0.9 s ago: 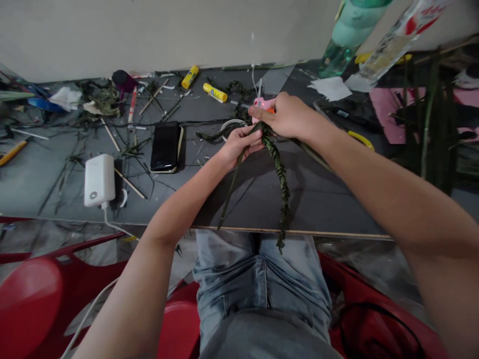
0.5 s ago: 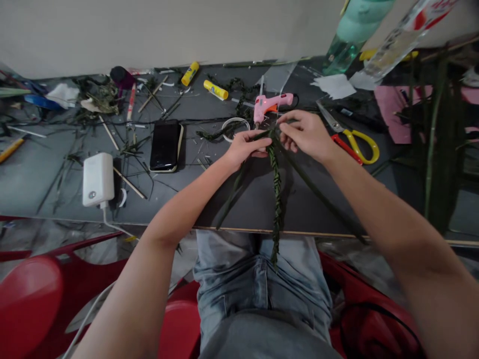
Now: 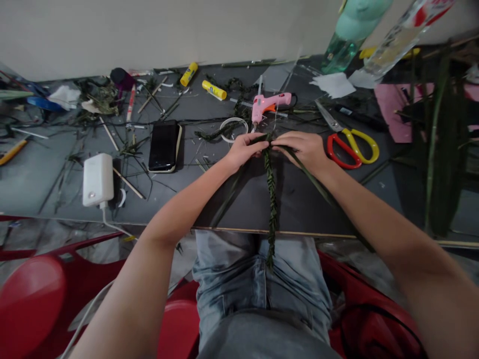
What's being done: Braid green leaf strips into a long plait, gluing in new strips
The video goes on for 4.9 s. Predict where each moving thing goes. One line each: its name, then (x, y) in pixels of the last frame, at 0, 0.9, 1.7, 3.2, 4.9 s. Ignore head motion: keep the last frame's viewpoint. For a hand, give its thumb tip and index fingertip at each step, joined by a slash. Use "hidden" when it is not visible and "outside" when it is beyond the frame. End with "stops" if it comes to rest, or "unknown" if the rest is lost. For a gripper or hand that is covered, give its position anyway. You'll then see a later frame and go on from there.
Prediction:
green leaf braid with loose strip ends: (271, 185) (261, 190) (259, 190) (261, 187) (265, 192)
left hand: (269, 144)/(273, 138) (270, 149)/(273, 145) (267, 146)/(270, 134) (269, 138)/(271, 140) (264, 145)/(265, 149)
right hand: (274, 149)/(268, 147) (270, 134)/(277, 149) (268, 137)/(272, 144) (271, 132)/(276, 135) (293, 114)/(281, 118)

